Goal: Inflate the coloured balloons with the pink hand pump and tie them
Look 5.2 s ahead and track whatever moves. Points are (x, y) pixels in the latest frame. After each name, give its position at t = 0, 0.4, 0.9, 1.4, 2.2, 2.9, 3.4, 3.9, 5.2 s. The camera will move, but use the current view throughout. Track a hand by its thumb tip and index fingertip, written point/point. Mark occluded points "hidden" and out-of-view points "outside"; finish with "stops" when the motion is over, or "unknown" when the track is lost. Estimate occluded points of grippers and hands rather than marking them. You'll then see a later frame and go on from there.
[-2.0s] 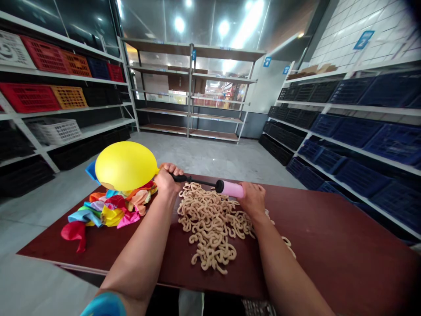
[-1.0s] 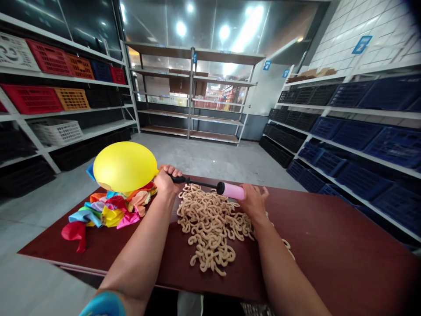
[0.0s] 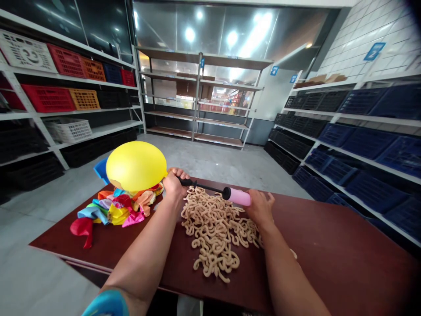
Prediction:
yellow balloon with cartoon print: (136, 166) (157, 172) (136, 168) (156, 165) (158, 166) (152, 166) (136, 160) (157, 165) hidden
pink hand pump: (239, 197) (230, 197) (242, 195) (230, 197) (227, 198) (230, 198) (235, 197) (227, 199) hidden
left hand: (180, 172)/(174, 174) (200, 179)/(194, 182) (182, 173)/(176, 175) (198, 179)/(192, 180) (198, 180)/(192, 181) (192, 177)/(187, 179) (183, 173)/(178, 174) (197, 178)/(191, 180) unknown
right hand: (248, 200)/(247, 196) (236, 201)/(236, 194) (249, 198)/(248, 193) (236, 199)/(237, 193) (234, 203)/(235, 195) (240, 202)/(239, 195) (243, 199)/(243, 195) (236, 203)/(236, 195) unknown

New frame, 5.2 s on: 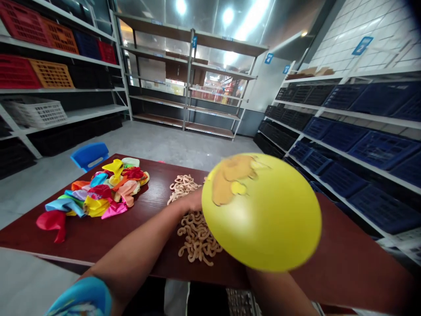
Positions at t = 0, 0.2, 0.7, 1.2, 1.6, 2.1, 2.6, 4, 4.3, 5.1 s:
yellow balloon with cartoon print: hidden hidden (267, 170) (239, 153) (157, 146) (196, 134) (186, 137) (213, 152) (211, 150) (228, 148)
beige curved balloon clip: hidden hidden hidden hidden hidden hidden (219, 182) (197, 180) (193, 174) (201, 178)

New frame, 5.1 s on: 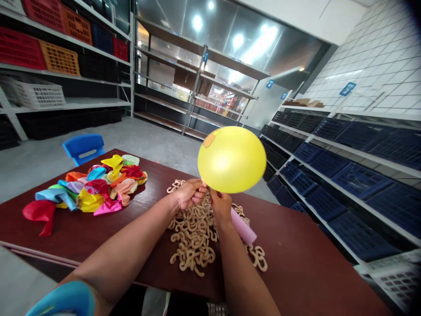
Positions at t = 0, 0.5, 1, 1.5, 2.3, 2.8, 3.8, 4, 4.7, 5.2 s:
yellow balloon with cartoon print: (232, 160) (211, 159) (213, 168) (211, 158) (214, 163) (203, 172) (217, 152) (210, 151) (185, 170) hidden
beige curved balloon clip: (203, 185) (205, 188) (208, 191) (211, 191) (208, 193) (214, 200) hidden hidden hidden hidden
yellow balloon with cartoon print: (113, 162) (113, 162) (113, 162) (113, 162) (113, 162) (113, 162) (113, 162) (113, 162) (115, 159) (151, 156)
left hand: (207, 183)/(203, 187) (202, 183)/(202, 191) (206, 190)/(205, 195) (209, 188)/(207, 195) (209, 189)/(207, 195) (219, 199)/(211, 205) (213, 167)/(209, 176) (212, 166)/(206, 175) (124, 159)/(117, 161) (152, 150)/(149, 151)
right hand: (210, 188)/(208, 189) (210, 193)/(203, 187) (209, 190)/(209, 193) (213, 191)/(213, 191) (211, 190)/(212, 190) (221, 187)/(220, 189) (214, 190)/(214, 186) (213, 191)/(212, 187) (207, 193)/(205, 190) (204, 194)/(202, 190)

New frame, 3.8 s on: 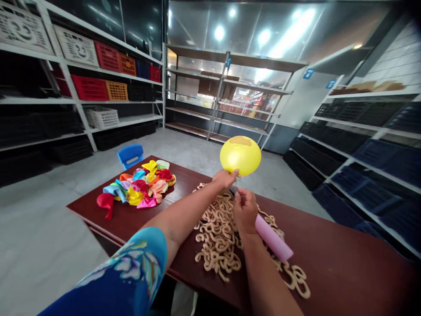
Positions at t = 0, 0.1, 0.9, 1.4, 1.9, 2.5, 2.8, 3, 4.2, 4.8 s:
yellow balloon with cartoon print: (240, 155) (232, 155) (209, 173) hidden hidden hidden hidden hidden hidden hidden
pink hand pump: (268, 233) (268, 233) (268, 233) (268, 233) (268, 233) (268, 233) (268, 233) (268, 233) (231, 216) (224, 208)
yellow balloon with cartoon print: (150, 166) (150, 166) (151, 164) (179, 161) (223, 188) (218, 192) (213, 183) (196, 174) (174, 183) (176, 183)
left hand: (237, 171)/(234, 181) (236, 170)/(230, 180) (158, 164)/(153, 165) (179, 155)/(177, 157) (222, 179)/(219, 180) (212, 181)/(211, 179) (208, 177)/(213, 194) (198, 171)/(216, 186) (194, 173)/(194, 170) (200, 177)/(199, 173)
right hand: (238, 195)/(238, 190) (236, 195)/(236, 191) (231, 197)/(228, 194) (227, 198)/(225, 193) (220, 199)/(219, 197) (227, 195)/(226, 192) (221, 181)/(219, 180) (210, 174)/(206, 172) (240, 227)/(242, 210) (234, 220)/(236, 204)

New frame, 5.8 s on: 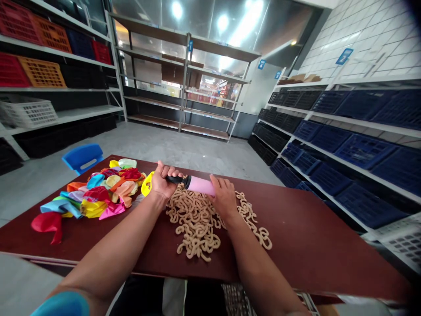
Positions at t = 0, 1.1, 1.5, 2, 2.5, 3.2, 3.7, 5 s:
pink hand pump: (202, 185) (204, 187) (208, 185) (205, 186) (213, 185) (203, 186) (213, 186) (206, 186)
yellow balloon with cartoon print: (147, 184) (146, 163) (130, 159) (135, 156) (125, 156) (137, 153) (122, 154) (133, 154)
left hand: (160, 160)/(162, 178) (163, 156)/(167, 172) (152, 151)/(156, 168) (161, 153)/(163, 169) (154, 152)/(158, 168) (175, 164)/(171, 165) (166, 159)/(160, 164) (174, 162)/(168, 166)
right hand: (209, 193)/(212, 175) (212, 192)/(216, 188) (218, 188)/(219, 184) (215, 192)/(217, 187) (222, 188)/(222, 183) (211, 190)/(214, 186) (223, 189)/(223, 184) (216, 189)/(216, 185)

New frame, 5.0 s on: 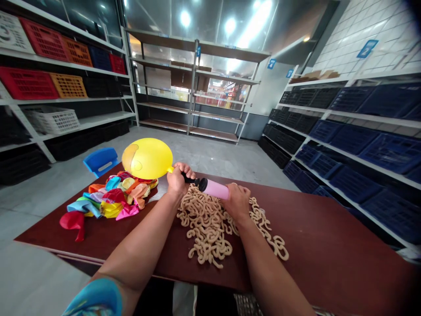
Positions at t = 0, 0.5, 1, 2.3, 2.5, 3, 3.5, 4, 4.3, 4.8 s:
pink hand pump: (217, 190) (227, 190) (220, 189) (229, 190) (225, 191) (218, 190) (224, 191) (216, 189) (226, 190) (217, 191)
yellow balloon with cartoon print: (147, 158) (135, 158) (137, 151) (121, 154) (131, 155) (145, 154) (134, 155) (144, 153) (117, 159) (146, 160)
left hand: (186, 166)/(180, 170) (178, 163)/(172, 168) (183, 166)/(177, 169) (169, 161)/(164, 164) (175, 163)/(170, 167) (187, 168)/(181, 171) (178, 165)/(173, 168) (186, 168)/(180, 170) (171, 162)/(165, 165) (190, 170)/(186, 173)
right hand: (227, 193)/(227, 188) (236, 193)/(236, 188) (227, 193)/(228, 188) (237, 193)/(237, 189) (233, 196)/(233, 188) (227, 195)/(228, 189) (232, 195)/(233, 187) (226, 195)/(227, 189) (235, 192)/(235, 188) (225, 196)/(227, 190)

